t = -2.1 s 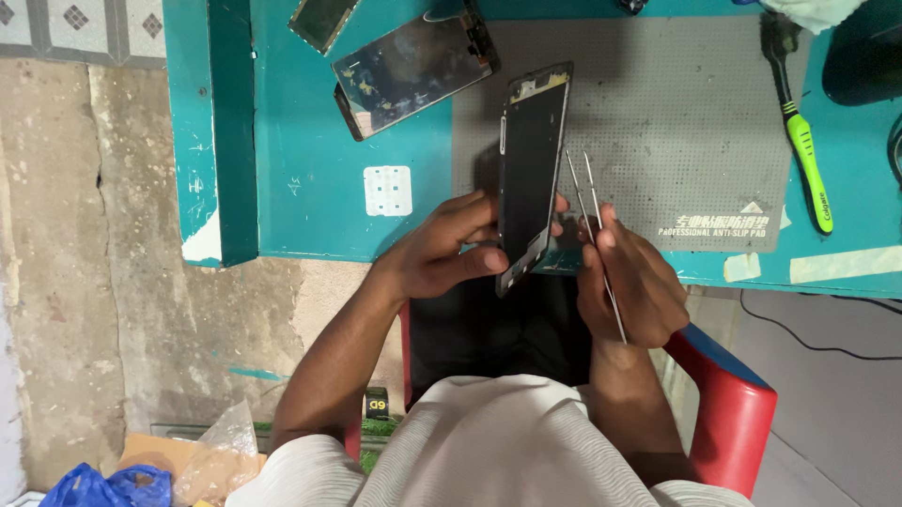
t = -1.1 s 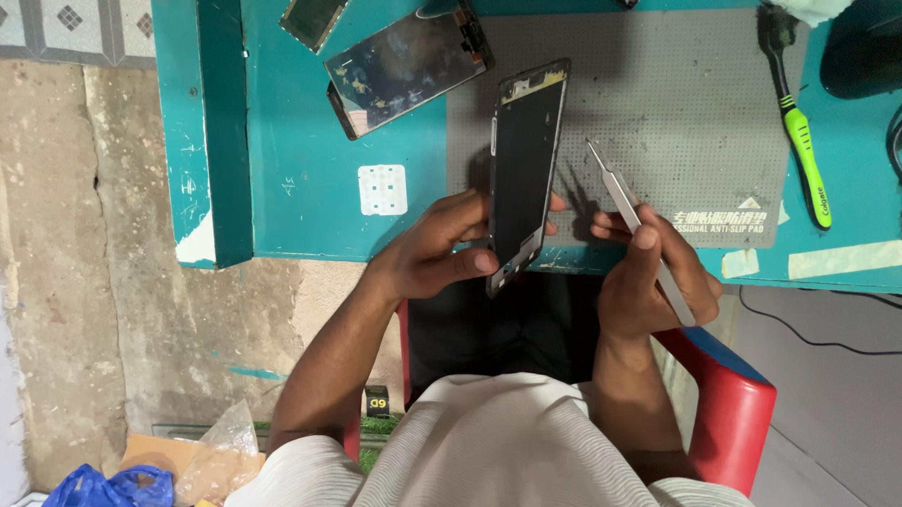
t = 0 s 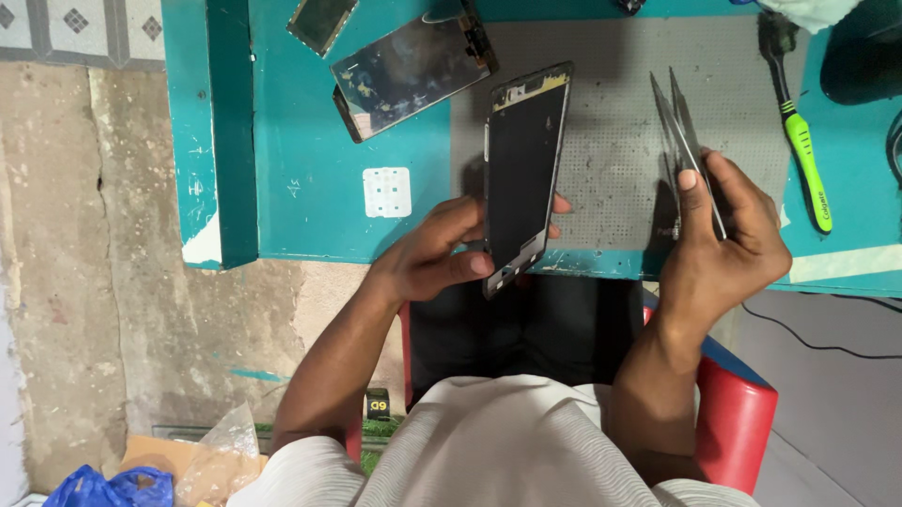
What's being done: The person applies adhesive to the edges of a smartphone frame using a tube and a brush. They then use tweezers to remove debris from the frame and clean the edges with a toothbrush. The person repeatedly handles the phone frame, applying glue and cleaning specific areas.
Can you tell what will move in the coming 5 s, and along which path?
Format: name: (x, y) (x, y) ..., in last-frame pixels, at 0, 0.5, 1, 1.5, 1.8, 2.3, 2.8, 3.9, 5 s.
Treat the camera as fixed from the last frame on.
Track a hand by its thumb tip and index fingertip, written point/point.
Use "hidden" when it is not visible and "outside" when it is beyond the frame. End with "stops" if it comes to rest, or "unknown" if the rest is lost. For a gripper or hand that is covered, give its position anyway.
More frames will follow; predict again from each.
black smartphone frame: (524, 173) (519, 178) (516, 177) (507, 179) (537, 160) (500, 189) (502, 202) (500, 202) (488, 146)
metal tweezers: (693, 155) (694, 158) (728, 125) stops
left hand: (486, 268)/(535, 214) (482, 273)/(538, 212) (492, 275)/(539, 205) (524, 276)/(530, 171) (538, 281)/(468, 93) (533, 297)/(511, 113) (526, 294)/(515, 172) (521, 302)/(509, 172) (492, 251)/(470, 137)
right hand: (683, 170)/(715, 153) (700, 179)/(715, 163) (662, 171)/(703, 131) (558, 242)/(550, 226) (564, 240)/(566, 221) (518, 264)/(523, 235) (580, 225)/(589, 173) (664, 8)/outside (635, 3)/outside

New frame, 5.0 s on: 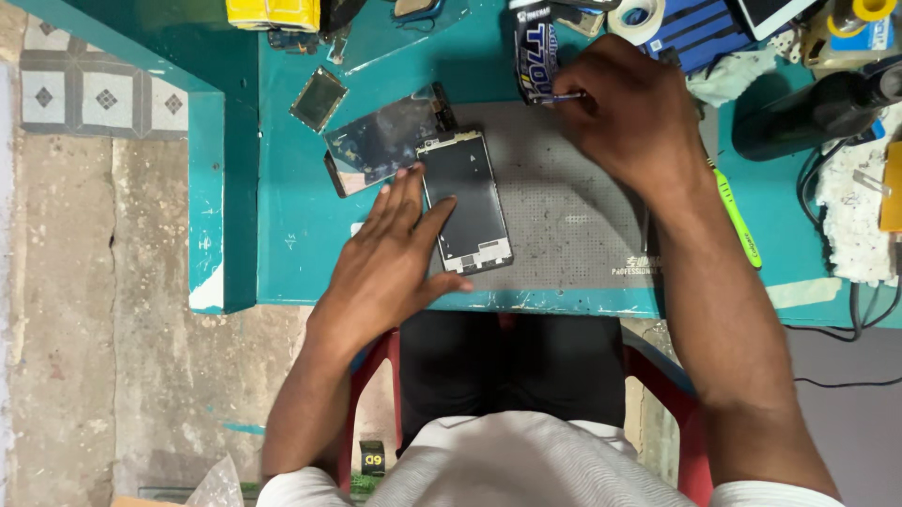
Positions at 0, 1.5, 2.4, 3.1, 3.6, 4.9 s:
glue tube with blue cap: (537, 54) (541, 84) (537, 52) (535, 63) (577, 76) (560, 35)
left hand: (470, 290)/(448, 194) (518, 94)/(527, 61) (520, 89)/(524, 82) (525, 96)/(534, 93) (463, 105)/(460, 95) (489, 140)/(489, 117)
right hand: (572, 94)/(571, 91) (547, 87)/(574, 44) (555, 86)/(559, 55) (553, 86)/(553, 73) (586, 85)/(595, 59) (602, 51)/(603, 38)

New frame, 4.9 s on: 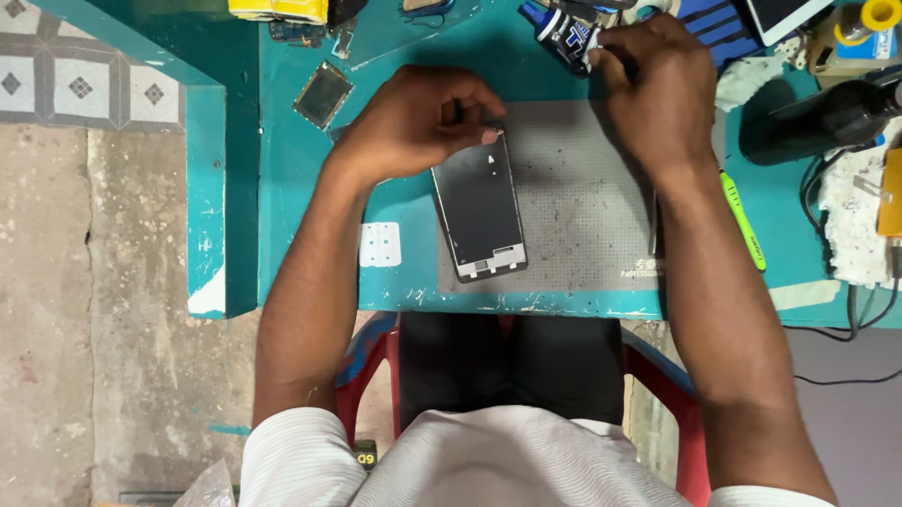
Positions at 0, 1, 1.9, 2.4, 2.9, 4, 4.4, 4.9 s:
black smartphone frame: (478, 204) (558, 185) (554, 236) (560, 240) (560, 237) (563, 229) (562, 225) (568, 211)
left hand: (493, 141)/(494, 117) (482, 135)/(511, 100) (467, 192)/(509, 141) (463, 185)/(517, 139) (462, 166)/(513, 140) (462, 164)/(514, 135) (466, 155)/(517, 128) (475, 125)/(522, 95)
right hand: (606, 56)/(608, 43) (598, 153)/(615, 166) (596, 199)/(590, 207) (601, 200)/(599, 214) (597, 200)/(601, 215) (598, 202)/(620, 215) (594, 200)/(615, 209) (614, 172)/(647, 210)

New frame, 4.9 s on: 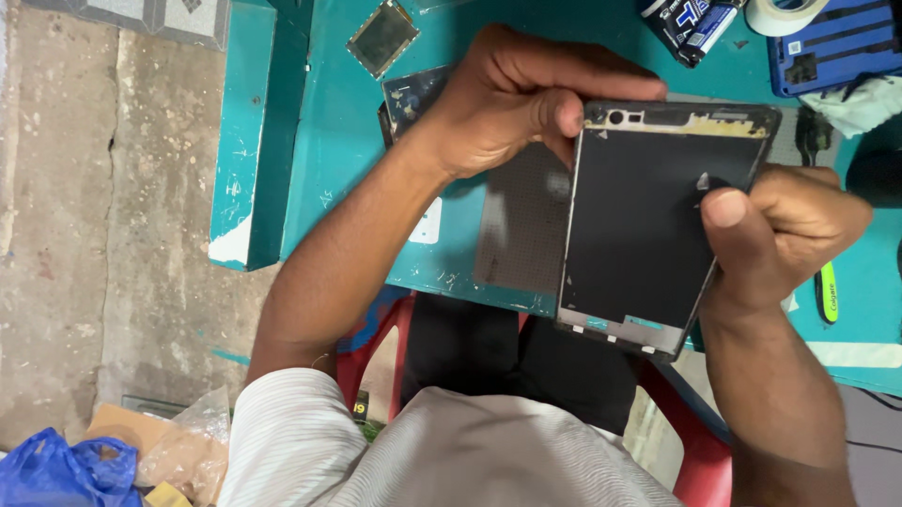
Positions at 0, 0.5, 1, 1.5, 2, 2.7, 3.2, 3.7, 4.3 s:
black smartphone frame: (653, 230) (731, 175) (720, 182) (714, 184) (707, 195) (708, 194) (708, 196) (712, 192) (717, 187)
left hand: (576, 115)/(634, 86) (614, 153)/(638, 144) (611, 172)/(619, 171) (607, 176)/(610, 176) (599, 197)/(600, 193) (596, 195)/(605, 191) (592, 196)/(606, 191) (600, 195)/(606, 191) (602, 190)/(610, 185)
right hand: (721, 197)/(736, 240) (845, 149)/(774, 220) (808, 161)/(777, 223) (784, 163)/(781, 226) (785, 179)/(776, 237) (786, 174)/(777, 238) (778, 178)/(766, 233) (783, 173)/(774, 229) (796, 169)/(782, 231)

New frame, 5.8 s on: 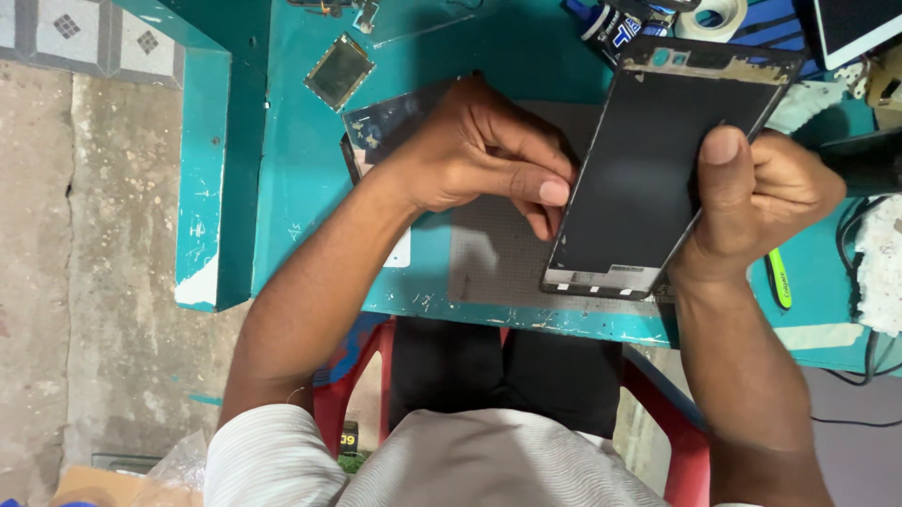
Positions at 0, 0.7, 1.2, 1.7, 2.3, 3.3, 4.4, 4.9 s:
black smartphone frame: (651, 172) (650, 166) (640, 125) (620, 191) (614, 213) (599, 215) (596, 217) (609, 198)
left hand: (560, 185)/(566, 184) (561, 184)/(568, 176) (545, 166)/(546, 150) (515, 247)/(521, 212) (505, 270)/(514, 233) (510, 267)/(516, 231) (514, 274)/(516, 235) (541, 272)/(572, 143)
right hand: (722, 143)/(716, 205) (718, 137)/(710, 199) (763, 145)/(709, 175) (699, 222)/(688, 189) (688, 240)/(678, 205) (695, 192)/(667, 188) (681, 193)/(657, 176) (684, 172)/(655, 171)

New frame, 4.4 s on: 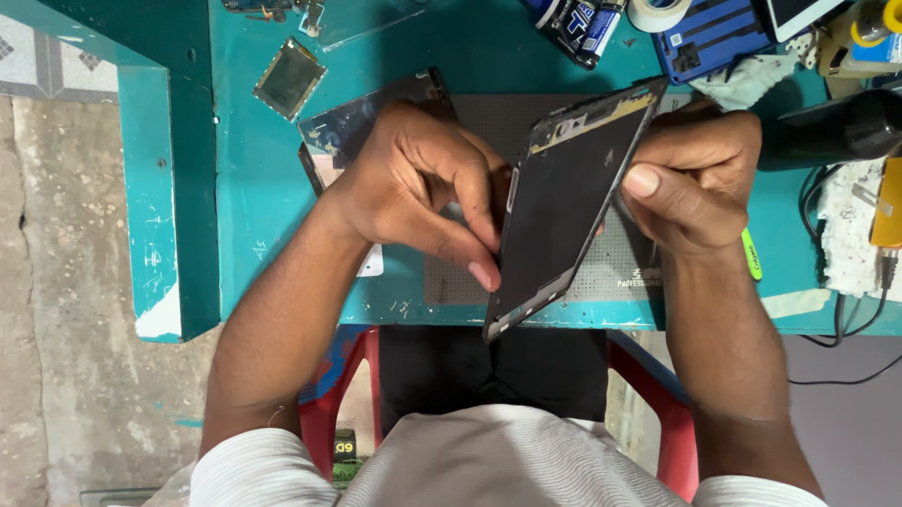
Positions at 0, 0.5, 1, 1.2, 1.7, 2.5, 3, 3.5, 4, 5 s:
black smartphone frame: (561, 213) (574, 191) (637, 169) (554, 171) (546, 175) (548, 208) (515, 201) (469, 193) (433, 199) (548, 254)
black bottle with needle tip: (832, 132) (832, 132) (832, 132) (832, 132) (832, 132) (839, 134) (755, 86) (655, 65) (634, 59) (705, 109)
left hand: (482, 279)/(480, 239) (508, 276)/(526, 141) (563, 323)/(527, 119) (574, 302)/(533, 115) (574, 320)/(485, 28) (578, 344)/(514, 128) (540, 328)/(490, 100) (486, 139)/(446, 62) (379, 87)/(452, 61) (536, 377)/(539, 183)
right hand: (644, 180)/(620, 165) (645, 159)/(618, 159) (602, 134)/(581, 131) (592, 123)/(574, 126) (593, 122)/(570, 120) (785, 174)/(859, 147) (712, 126)/(819, 77) (607, 99)/(703, 25) (656, 106)/(671, 31) (668, 136)/(698, 125)

